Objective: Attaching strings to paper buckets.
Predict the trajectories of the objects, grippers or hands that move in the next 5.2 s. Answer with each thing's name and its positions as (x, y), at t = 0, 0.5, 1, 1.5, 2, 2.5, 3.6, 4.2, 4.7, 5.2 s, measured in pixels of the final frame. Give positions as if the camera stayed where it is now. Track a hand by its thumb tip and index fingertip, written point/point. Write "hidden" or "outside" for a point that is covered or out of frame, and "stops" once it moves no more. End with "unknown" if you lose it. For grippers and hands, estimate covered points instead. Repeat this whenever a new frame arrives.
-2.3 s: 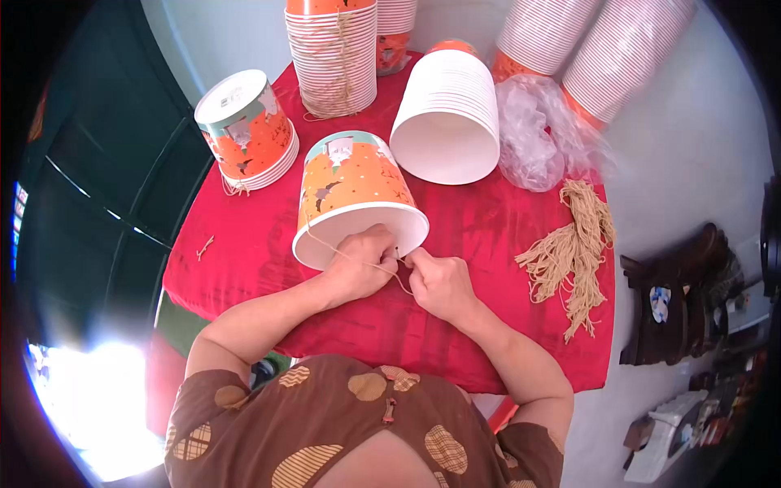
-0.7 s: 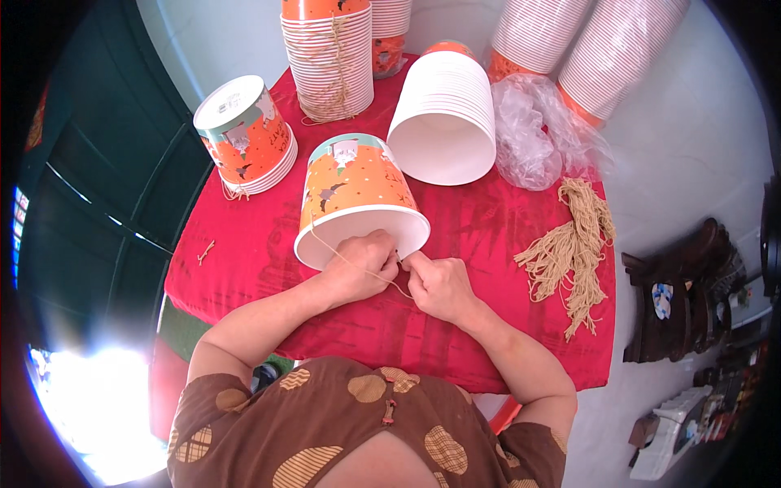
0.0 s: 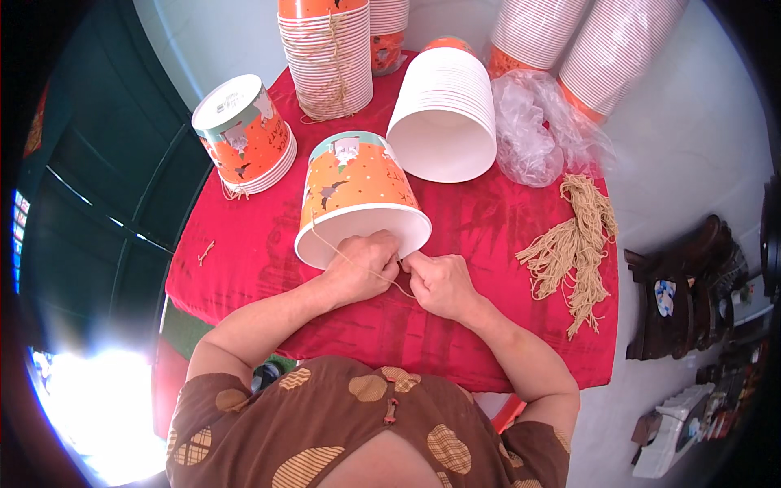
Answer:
orange Halloween paper bucket: (360, 199) (364, 197) (369, 198) (432, 85) (413, 63) (414, 78) (405, 67) (389, 69) stops
tan twine string: (361, 266) (376, 269) (374, 283) (426, 234) (408, 206) (418, 217) (420, 206) (372, 181) (382, 185) (375, 184)
left hand: (392, 260)/(387, 256) (392, 257)/(387, 253) (384, 277)/(379, 274) (287, 114)/(334, 134) (303, 46)/(366, 45) (304, 70)/(357, 57) (283, 65)/(353, 46) (271, 60)/(345, 49) stops
right hand: (415, 272)/(413, 268) (412, 260)/(416, 258) (426, 230)/(429, 243) (493, 159)/(476, 178) (486, 119)/(473, 138) (465, 129)/(455, 153) (460, 132)/(456, 147) (459, 141)/(455, 158) stops

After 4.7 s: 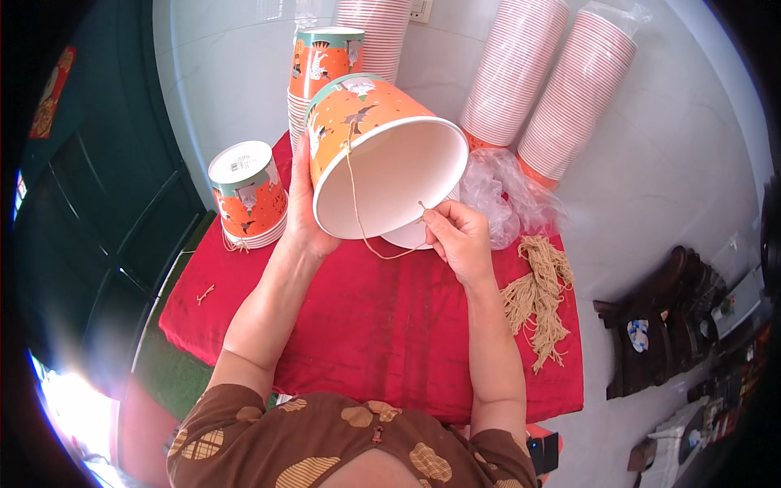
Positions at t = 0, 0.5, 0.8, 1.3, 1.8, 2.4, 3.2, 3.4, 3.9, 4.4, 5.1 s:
orange Halloween paper bucket: (384, 156) (383, 157) (382, 157) (393, 165) (393, 165) (399, 170) (393, 164) (393, 165) (395, 163) (402, 172) (452, 183)
tan twine string: (370, 248) (365, 246) (395, 258) (413, 254) (410, 254) (410, 259) (398, 270) (384, 255) (397, 274) (420, 263) (464, 261)
left hand: (297, 137)/(348, 134) (295, 139)/(347, 137) (311, 143)/(344, 136) (341, 162)/(348, 144) (352, 180)/(329, 148) (340, 166)/(368, 154) (312, 150)/(359, 144) (312, 150)/(359, 144) (321, 151)/(362, 141) (332, 170)/(357, 150) (362, 177)/(366, 163)
right hand: (427, 212)/(424, 224) (431, 211)/(428, 223) (447, 205)/(444, 201) (443, 222)/(432, 236) (456, 214)/(442, 235) (471, 215)/(442, 229) (440, 212)/(435, 221) (437, 216)/(436, 222) (446, 219)/(445, 224) (439, 237)/(427, 235) (433, 255)/(436, 263)

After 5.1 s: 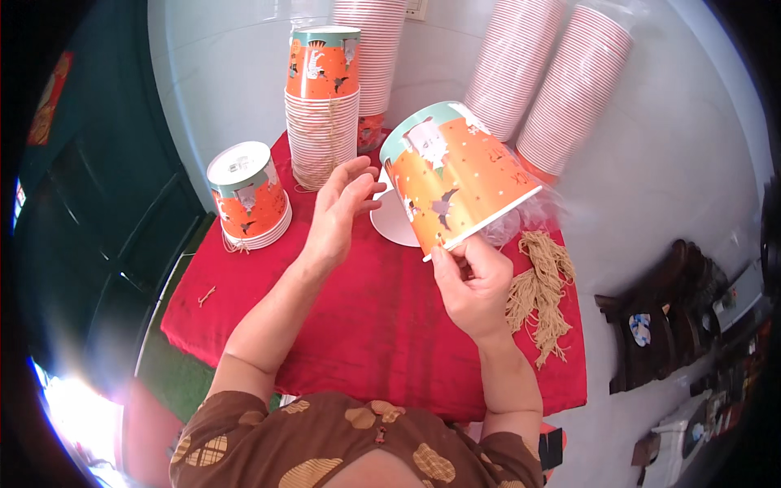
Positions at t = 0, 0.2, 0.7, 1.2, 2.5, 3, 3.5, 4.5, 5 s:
orange Halloween paper bucket: (454, 178) (453, 200) (402, 250) (403, 256) (404, 258) (411, 261) (414, 259) (406, 243) (358, 252)
tan twine string: (467, 256) (495, 260) (465, 276) (461, 275) (441, 301) (445, 308) (381, 323) (439, 283) (408, 280)
left hand: (364, 173)/(367, 159) (370, 209)/(372, 209) (376, 316)/(378, 322) (371, 315)/(376, 314) (365, 323)/(364, 317) (365, 318)/(368, 314) (364, 325)/(364, 319) (325, 271)/(331, 267) (355, 293)/(371, 270)
right hand: (436, 250)/(439, 258) (431, 276)/(439, 273) (406, 320)/(413, 325) (388, 319)/(396, 319) (390, 327)/(385, 322) (391, 324)/(386, 325) (393, 318)/(388, 308) (394, 292)/(392, 294) (369, 320)/(374, 313)

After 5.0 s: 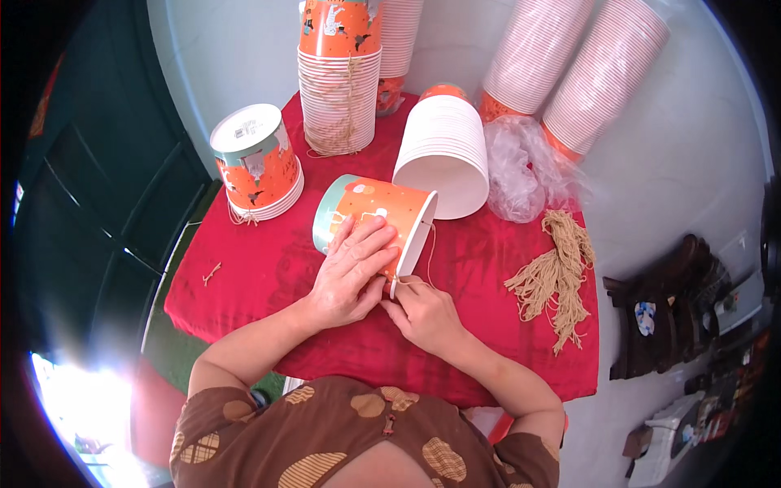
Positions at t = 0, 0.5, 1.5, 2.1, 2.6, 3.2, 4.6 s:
orange Halloween paper bucket: (377, 228) (386, 230) (395, 230) stops
left hand: (373, 273)/(394, 249) (382, 281)/(388, 270) (390, 293)/(391, 283) (384, 293)/(383, 293) stops
right hand: (387, 301)/(393, 294) (401, 299)/(407, 290) (404, 298)/(409, 301) (406, 299)/(407, 295) (406, 300)/(407, 296) (406, 299)/(406, 295) (397, 308)/(404, 301)

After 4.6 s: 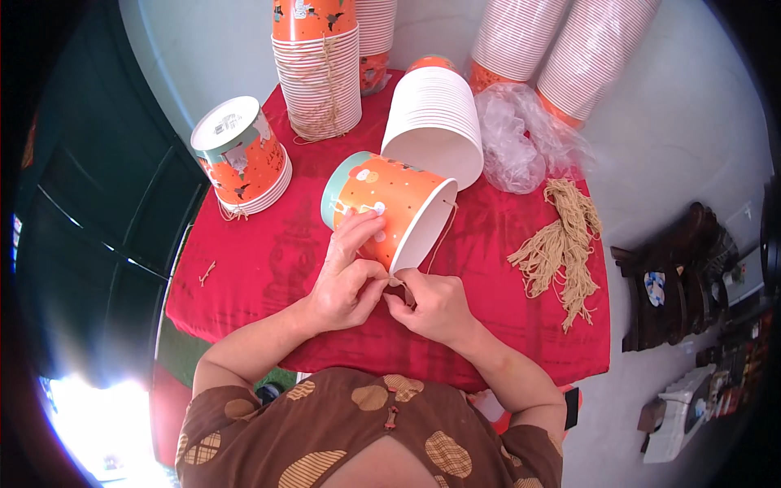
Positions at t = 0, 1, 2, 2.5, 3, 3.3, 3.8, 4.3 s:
orange Halloween paper bucket: (389, 210) (403, 198) (379, 219) (376, 204) (387, 219) (374, 204) (377, 210) (379, 211)
tan twine string: (438, 246) (453, 261) (410, 309) (378, 285) (393, 299) (395, 277) (404, 282) (405, 283)
left hand: (383, 278)/(379, 273) (348, 231)/(333, 193) (326, 258)/(346, 189) (354, 237)/(332, 191) (359, 241)/(342, 195) (354, 233)/(327, 193) (368, 252)/(320, 199) (362, 249)/(326, 200)
right hand: (394, 292)/(401, 285) (425, 269)/(418, 273) (466, 237)/(440, 245) (416, 275)/(407, 268) (447, 256)/(423, 271) (399, 281)/(403, 271) (399, 285)/(399, 285) (402, 288)/(395, 288)

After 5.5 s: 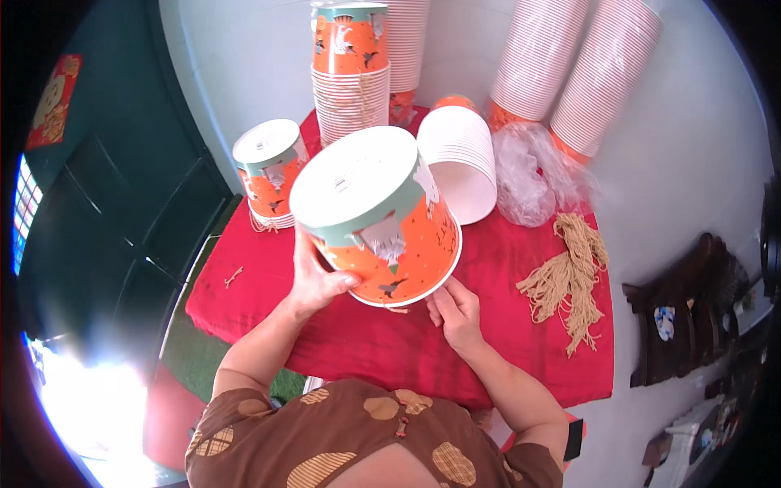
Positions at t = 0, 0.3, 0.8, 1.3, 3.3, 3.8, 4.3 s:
orange Halloween paper bucket: (378, 216) (216, 184) (195, 155) (250, 130) (274, 160) stops
tan twine string: (400, 310) (290, 261) (225, 209) hidden (267, 226) stops
left hand: (356, 280)/(319, 200) (210, 264)/(173, 202) (178, 183)/(165, 164) (233, 153)/(221, 130) (259, 185)/(244, 144) stops
right hand: (436, 288)/(425, 291) (425, 293)/(414, 302) (418, 298)/(411, 306) (415, 304)/(411, 309) unknown

